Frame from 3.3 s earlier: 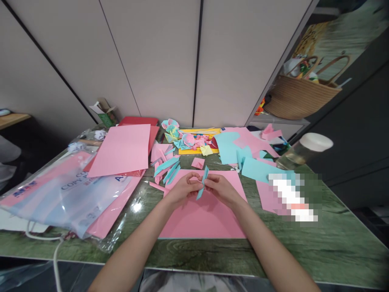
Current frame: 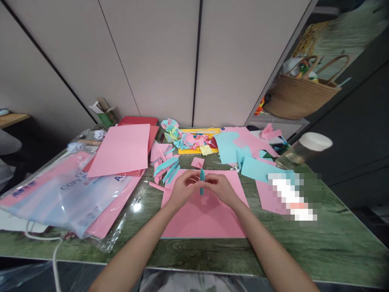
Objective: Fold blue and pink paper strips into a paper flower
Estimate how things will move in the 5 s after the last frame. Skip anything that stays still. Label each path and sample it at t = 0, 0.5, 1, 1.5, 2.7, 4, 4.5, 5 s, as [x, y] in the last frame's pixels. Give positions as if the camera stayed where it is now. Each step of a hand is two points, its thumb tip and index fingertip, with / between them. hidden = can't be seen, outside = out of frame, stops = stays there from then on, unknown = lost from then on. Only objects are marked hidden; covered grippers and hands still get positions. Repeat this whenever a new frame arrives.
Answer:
folded blue paper strip bundle: [202, 182] [201, 184] [201, 183] [202, 183] [209, 218] [203, 194] [191, 181] [200, 187]
folded blue paper strip: [173, 174] [173, 174] [173, 174] [173, 174] [173, 174] hidden [200, 180] [215, 179]
left hand: [203, 182]/[203, 176] [202, 182]/[205, 183] [201, 178]/[202, 181] [200, 180]/[205, 180] [215, 220]/[212, 219] [207, 189]/[207, 191] [195, 176]/[196, 177] [201, 179]/[204, 182]
right hand: [202, 183]/[204, 188] [201, 187]/[204, 190] [201, 184]/[204, 188] [202, 183]/[204, 188] [183, 172]/[181, 171] unknown

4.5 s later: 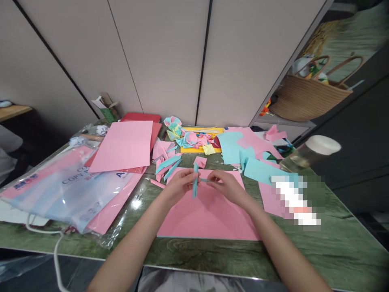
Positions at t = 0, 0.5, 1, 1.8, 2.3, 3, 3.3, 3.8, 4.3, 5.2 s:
folded blue paper strip bundle: [195, 181] [204, 187] [206, 187] [207, 184] [208, 185] [207, 185] [209, 184] [208, 187] stops
folded blue paper strip: [204, 180] [220, 180] [213, 185] [211, 184] [211, 185] hidden hidden hidden hidden hidden
left hand: [199, 176]/[200, 177] [205, 179]/[207, 182] [207, 181]/[205, 186] [209, 183]/[209, 183] [209, 183]/[209, 183] [209, 183]/[210, 182] [210, 183]/[212, 183] [211, 184]/[215, 187] stops
right hand: [211, 182]/[209, 183] [223, 179]/[217, 183] [216, 186]/[208, 190] [214, 181]/[212, 172] [214, 182]/[215, 183] [214, 185]/[210, 184] [213, 184]/[215, 183] [214, 181]/[211, 178] [216, 178]/[211, 177] [218, 177]/[212, 178]

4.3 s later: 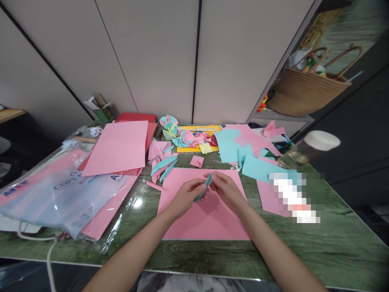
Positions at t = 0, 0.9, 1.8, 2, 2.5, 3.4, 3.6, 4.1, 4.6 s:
folded blue paper strip bundle: [204, 187] [205, 188] [192, 181] [192, 181] [192, 181] [192, 181] [193, 180] [208, 184] [207, 185]
left hand: [206, 185]/[211, 188] [206, 186]/[211, 190] [192, 173]/[197, 175] [191, 174]/[198, 177] [191, 174]/[196, 179] [191, 174]/[195, 178] [192, 174]/[197, 178] [206, 187]/[211, 188] [206, 187]/[211, 188]
right hand: [211, 178]/[206, 177] [213, 177]/[207, 178] [193, 196]/[197, 170] [194, 196]/[195, 172] [194, 196]/[194, 173] [193, 197]/[194, 172] [195, 194]/[197, 170] [214, 173]/[206, 175] [212, 175]/[207, 179]

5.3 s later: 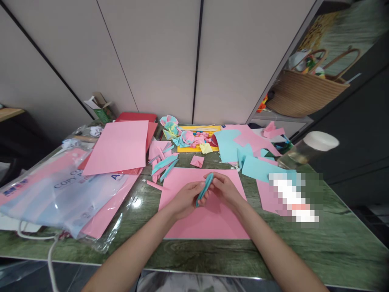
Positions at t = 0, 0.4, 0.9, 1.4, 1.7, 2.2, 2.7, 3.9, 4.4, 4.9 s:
folded blue paper strip bundle: [205, 189] [207, 189] [203, 184] [209, 181] [210, 180] [209, 180] [209, 181] [224, 190] [221, 193] [221, 193]
folded blue paper strip: [163, 164] [163, 164] [163, 164] [163, 164] [163, 164] [163, 164] [163, 164] [177, 162] [201, 174] [193, 174]
folded blue paper strip: [168, 170] [168, 170] [168, 170] [168, 170] [168, 170] [168, 170] [168, 170] [178, 168] [170, 179] [172, 176]
folded pink paper strip: hidden hidden hidden hidden hidden hidden hidden [174, 159] [204, 181] [206, 187]
left hand: [205, 183]/[210, 192] [209, 187]/[208, 198] [205, 186]/[202, 192] [207, 186]/[209, 197] [206, 185]/[207, 196] [205, 184]/[206, 196] [204, 185]/[203, 197] [174, 169]/[172, 163] [197, 182]/[197, 179] [190, 178]/[188, 176]
right hand: [212, 180]/[206, 178] [208, 181]/[211, 186] [207, 180]/[208, 187] [208, 180]/[209, 186] [213, 176]/[213, 182] [219, 171]/[220, 178] [216, 173]/[213, 174] [228, 172]/[225, 168] [215, 176]/[212, 170] [216, 179]/[214, 175]

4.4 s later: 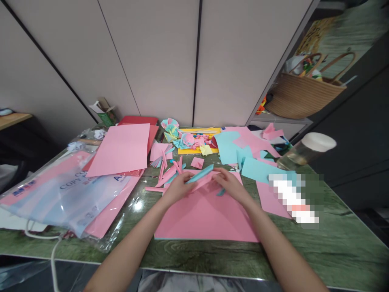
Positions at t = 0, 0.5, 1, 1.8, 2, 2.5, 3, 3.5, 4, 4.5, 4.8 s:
folded blue paper strip: [201, 174] [193, 175] [193, 176] [192, 180] stops
folded pink paper strip: [204, 182] [205, 188] [203, 196] [180, 162] [177, 160] [197, 182] [198, 187] [202, 185] [201, 184] [203, 187] [203, 188]
folded pink paper strip: [165, 161] [165, 161] [165, 161] [164, 160] [165, 159] [207, 179] [212, 185] [209, 195] [205, 182] [206, 189] [206, 189]
left hand: [197, 183]/[197, 180] [190, 179]/[189, 177] [209, 197]/[211, 194] [180, 168]/[179, 166] [177, 167]/[178, 167] [210, 190]/[210, 189] [202, 180]/[209, 187] [210, 190]/[209, 190] [205, 188]/[206, 190] [209, 189]/[208, 193] [206, 185]/[209, 195]
right hand: [215, 177]/[212, 172] [215, 180]/[214, 176] [210, 189]/[204, 182] [211, 180]/[208, 177] [211, 180]/[207, 178] [211, 180]/[209, 176] [214, 175]/[214, 181] [206, 183]/[209, 187] [214, 176]/[211, 177] [209, 184]/[210, 189] [209, 182]/[211, 186]

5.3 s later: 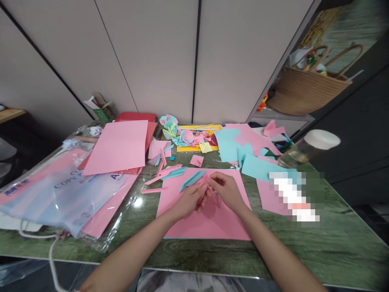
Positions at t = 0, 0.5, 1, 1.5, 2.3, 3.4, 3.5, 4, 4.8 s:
folded pink paper strip: [202, 188] [202, 188] [186, 173] [197, 181] [198, 180] [203, 185] [202, 185] [204, 186] [201, 198]
folded pink paper strip: [206, 188] [206, 189] [209, 188] [200, 188] [203, 199] [206, 185] [205, 185] [206, 187] [203, 198]
left hand: [206, 184]/[210, 197] [206, 183]/[208, 194] [189, 171]/[192, 180] [200, 179]/[203, 185] [201, 178]/[205, 187] [203, 188]/[205, 195] [203, 188]/[205, 193] [205, 186]/[207, 195] [204, 184]/[212, 195]
right hand: [209, 179]/[209, 185] [208, 178]/[209, 186] [210, 186]/[215, 192] [204, 183]/[205, 187] [205, 181]/[204, 180] [211, 176]/[208, 174] [211, 176]/[207, 173] [210, 177]/[205, 174] [209, 181]/[208, 184]

